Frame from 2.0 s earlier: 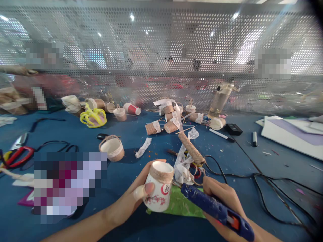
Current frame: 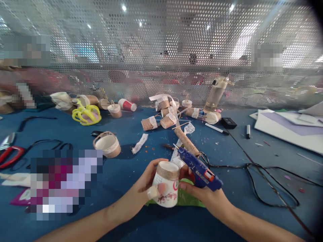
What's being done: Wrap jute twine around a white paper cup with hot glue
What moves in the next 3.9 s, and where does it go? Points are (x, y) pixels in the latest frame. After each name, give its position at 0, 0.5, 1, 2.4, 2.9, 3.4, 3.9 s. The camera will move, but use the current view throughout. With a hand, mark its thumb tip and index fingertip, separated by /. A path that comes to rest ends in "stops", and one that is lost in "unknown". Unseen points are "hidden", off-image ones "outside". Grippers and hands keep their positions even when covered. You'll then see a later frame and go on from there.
blue hot glue gun: (199, 169) (200, 171) (201, 171) (201, 174) (199, 175) stops
left hand: (165, 184)/(168, 164) (165, 182)/(166, 163) (165, 182)/(163, 160) (167, 192)/(167, 167) (168, 194)/(171, 166) (170, 193)/(169, 162) (168, 197)/(171, 166)

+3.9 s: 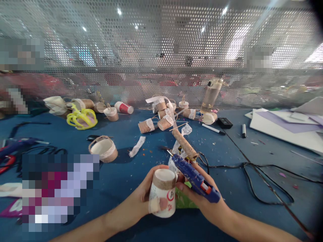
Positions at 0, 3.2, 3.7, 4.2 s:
white paper cup with twine band: (164, 193) (163, 181) stops
blue hot glue gun: (195, 179) (198, 185) stops
red paper cup: (124, 108) (136, 107) (134, 110) hidden
left hand: (166, 201)/(168, 169) (134, 105)/(134, 104) (135, 102)/(135, 101) unknown
right hand: (180, 187)/(182, 181) (182, 188)/(185, 186) (182, 188)/(185, 184) (182, 188)/(188, 187)

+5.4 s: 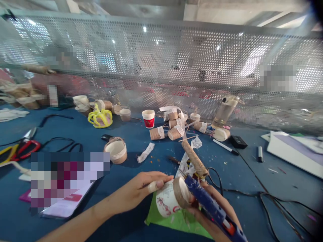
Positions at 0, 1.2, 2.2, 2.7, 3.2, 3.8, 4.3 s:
white paper cup with twine band: (173, 198) (166, 194) (165, 194) (159, 179) (161, 185) stops
blue hot glue gun: hidden (214, 207) (269, 209) (234, 196) (218, 215) (217, 223) (214, 222)
jute twine spool: (194, 159) (194, 159) (205, 166) (212, 168) stops
left hand: (165, 184)/(177, 180) (166, 199)/(169, 170) (164, 201)/(169, 169) (156, 180)/(158, 157) (158, 189)/(161, 161) (164, 193)/(164, 165) (166, 193)/(163, 165)

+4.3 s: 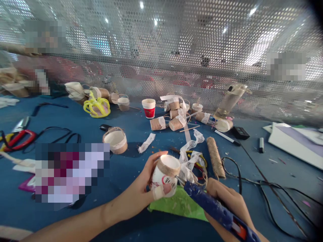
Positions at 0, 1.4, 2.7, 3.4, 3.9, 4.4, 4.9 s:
white paper cup with twine band: (165, 176) (164, 177) (165, 179) (165, 178) (170, 185) (164, 174) (165, 174)
blue hot glue gun: (217, 210) (218, 209) (218, 207) (216, 204) (214, 192) (199, 176) (207, 178)
left hand: (169, 183)/(165, 155) (166, 186)/(166, 155) (164, 184)/(170, 156) (164, 180)/(169, 156) (175, 192)/(174, 165) (165, 177)/(164, 154) (166, 178)/(165, 157)
right hand: (207, 201)/(214, 209) (208, 199)/(219, 211) (205, 197)/(216, 208) (205, 197)/(217, 206) (192, 197)/(198, 177) (180, 188)/(185, 177) (184, 183)/(188, 179)

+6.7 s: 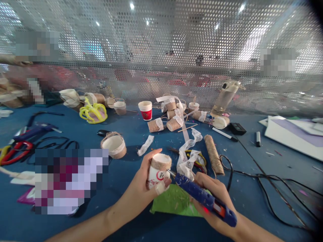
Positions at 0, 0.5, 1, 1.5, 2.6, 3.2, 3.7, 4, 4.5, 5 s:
white paper cup with twine band: (159, 172) (159, 172) (159, 172) (159, 172) (166, 177) (170, 183) (169, 180) (168, 181) (169, 183) (171, 186)
blue hot glue gun: (203, 196) (204, 197) (204, 197) (204, 198) (206, 178) (206, 178) (208, 180) (207, 177) (212, 180) (207, 175)
left hand: (167, 178)/(159, 152) (167, 179)/(160, 153) (166, 178)/(158, 153) (167, 179)/(159, 153) (174, 182)/(167, 159) (177, 191)/(171, 162) (176, 187)/(170, 162) (177, 187)/(171, 165) (177, 187)/(171, 170) (178, 191)/(170, 175)
right hand: (194, 199)/(204, 200) (195, 200)/(205, 201) (195, 200)/(204, 200) (195, 201)/(203, 202) (183, 190)/(188, 178) (185, 184)/(190, 183) (186, 182)/(189, 181) (185, 182)/(191, 181) (190, 183)/(193, 183) (186, 180)/(191, 182)

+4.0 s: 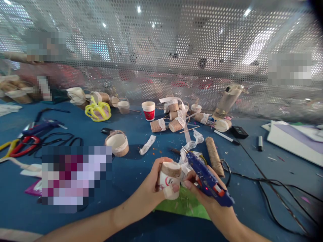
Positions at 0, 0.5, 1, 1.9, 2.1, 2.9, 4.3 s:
white paper cup with twine band: (170, 180) (170, 182) (172, 185) (173, 188) stops
blue hot glue gun: (208, 178) (213, 181) (208, 175) (205, 175) (204, 175) stops
left hand: (178, 186)/(172, 165) (178, 186)/(172, 170) (179, 189)/(171, 174) (179, 194)/(175, 176) (179, 192)/(174, 176) (177, 197)/(172, 180) (179, 199)/(174, 179)

